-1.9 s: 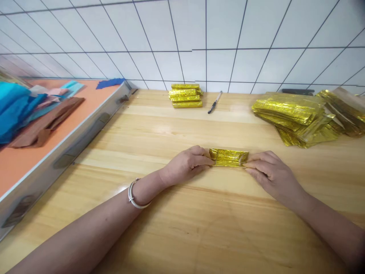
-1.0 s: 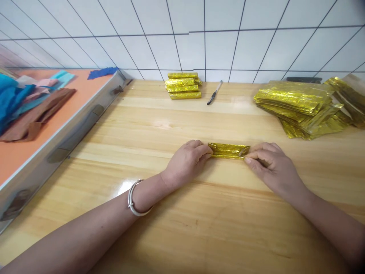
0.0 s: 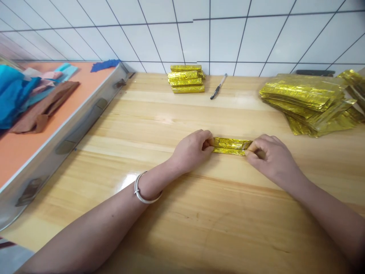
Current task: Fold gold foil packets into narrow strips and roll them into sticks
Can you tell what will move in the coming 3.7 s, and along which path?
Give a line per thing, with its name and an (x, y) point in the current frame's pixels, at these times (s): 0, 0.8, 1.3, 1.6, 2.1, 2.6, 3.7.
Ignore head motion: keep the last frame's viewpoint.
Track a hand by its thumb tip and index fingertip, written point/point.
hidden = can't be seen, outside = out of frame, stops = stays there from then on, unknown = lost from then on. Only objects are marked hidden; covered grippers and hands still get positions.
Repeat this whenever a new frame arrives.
left hand: (209, 148)/(211, 148) (213, 149)/(216, 150) (213, 149)/(215, 152) (212, 149)/(214, 152) (220, 159)/(225, 156) (222, 168)/(226, 163) (232, 185)/(234, 160)
right hand: (249, 153)/(251, 156) (251, 152)/(253, 158) (250, 154)/(253, 159) (251, 152)/(253, 157) (249, 151)/(253, 153) (252, 150)/(254, 152) (247, 174)/(236, 157)

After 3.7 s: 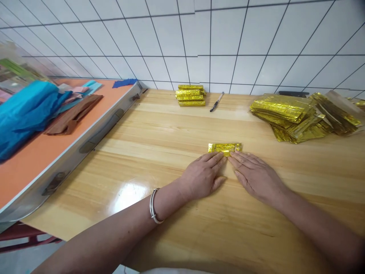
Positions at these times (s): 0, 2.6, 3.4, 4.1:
gold foil packet: (225, 148) (228, 141) (227, 138) (228, 138)
left hand: (226, 179)/(227, 159) (217, 142)/(223, 142) (213, 143)/(217, 143) (212, 144)/(213, 145)

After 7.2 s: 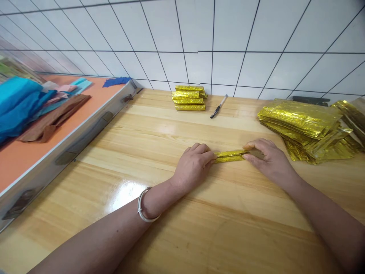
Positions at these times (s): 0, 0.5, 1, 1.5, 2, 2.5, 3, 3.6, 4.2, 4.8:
gold foil packet: (230, 156) (230, 156) (230, 159) (232, 159) (231, 159) (230, 159) (230, 163) (226, 156) (279, 73) (277, 92)
left hand: (215, 158)/(217, 159) (214, 162)/(217, 161) (214, 165)/(215, 164) (214, 162)/(217, 161) (215, 159)/(216, 159) (214, 157)/(213, 157) (214, 163)/(214, 163) (207, 155)/(212, 157) outside (311, 4)/(302, 26)
right hand: (246, 155)/(245, 151) (247, 154)/(245, 155) (246, 160)/(245, 162) (247, 168)/(245, 164) (249, 161)/(247, 164) (245, 158)/(249, 160) (247, 163)/(244, 159) (246, 162)/(245, 164) (294, 106)/(289, 110) (272, 116)/(269, 121)

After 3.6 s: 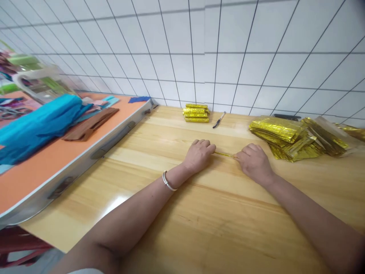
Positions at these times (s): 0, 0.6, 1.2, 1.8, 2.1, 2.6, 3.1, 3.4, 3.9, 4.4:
gold foil packet: (225, 155) (247, 102) (249, 110) (264, 106) (270, 102) (259, 109) (251, 112) (247, 112) (250, 105) (245, 115)
left hand: (210, 154)/(214, 155) (236, 77)/(236, 75) (252, 82)/(253, 86) (270, 80)/(271, 86) (280, 85)/(278, 82) (267, 88)/(264, 95) (251, 80)/(253, 92) (239, 77)/(242, 88) (242, 80)/(243, 82) (236, 86)/(240, 90)
right hand: (239, 158)/(239, 161) (257, 116)/(256, 119) (250, 123)/(250, 126) (261, 118)/(253, 121) (265, 117)/(257, 126) (257, 122)/(249, 114) (249, 124)/(241, 124) (247, 124)/(247, 135) (257, 122)/(248, 118) (248, 125)/(245, 126)

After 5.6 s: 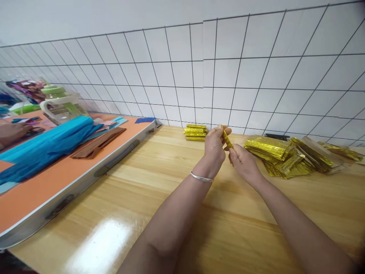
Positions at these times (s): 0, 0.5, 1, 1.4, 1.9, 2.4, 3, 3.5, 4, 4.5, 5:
gold foil packet: (228, 141) (230, 140) (229, 139) (229, 145) (225, 149) (231, 143) (232, 148) (235, 153) (226, 159) (218, 164) (219, 161)
left hand: (223, 124)/(225, 127) (224, 124)/(226, 126) (222, 124)/(225, 126) (224, 132)/(228, 135) (219, 133)/(223, 136) (221, 132)/(224, 134) (229, 145)/(227, 145) (233, 153)/(234, 154) (222, 156)/(221, 160) (213, 162)/(213, 167) (211, 161)/(213, 164)
right hand: (232, 149)/(228, 152) (232, 150)/(236, 154) (233, 149)/(231, 152) (232, 152)/(233, 154) (229, 156)/(230, 158) (238, 151)/(236, 148) (236, 152)/(235, 147) (236, 154)/(240, 160) (229, 159)/(231, 165) (224, 163)/(229, 170) (227, 161)/(228, 165)

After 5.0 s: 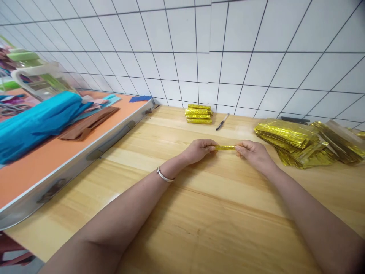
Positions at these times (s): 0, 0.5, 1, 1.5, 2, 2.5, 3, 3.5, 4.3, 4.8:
left hand: (217, 148)/(219, 151) (214, 146)/(208, 150) (210, 142)/(207, 147) (222, 145)/(221, 146) (228, 151)/(225, 156) (218, 146)/(218, 150) (216, 145)/(219, 148) (221, 152)/(219, 154) (219, 154)/(218, 156) (220, 146)/(219, 144)
right hand: (236, 148)/(236, 153) (237, 148)/(237, 153) (237, 147)/(243, 154) (239, 147)/(244, 153) (236, 148)/(239, 154) (239, 148)/(238, 153) (237, 147)/(236, 150) (234, 153)/(232, 152) (235, 153)/(239, 160) (242, 146)/(234, 139)

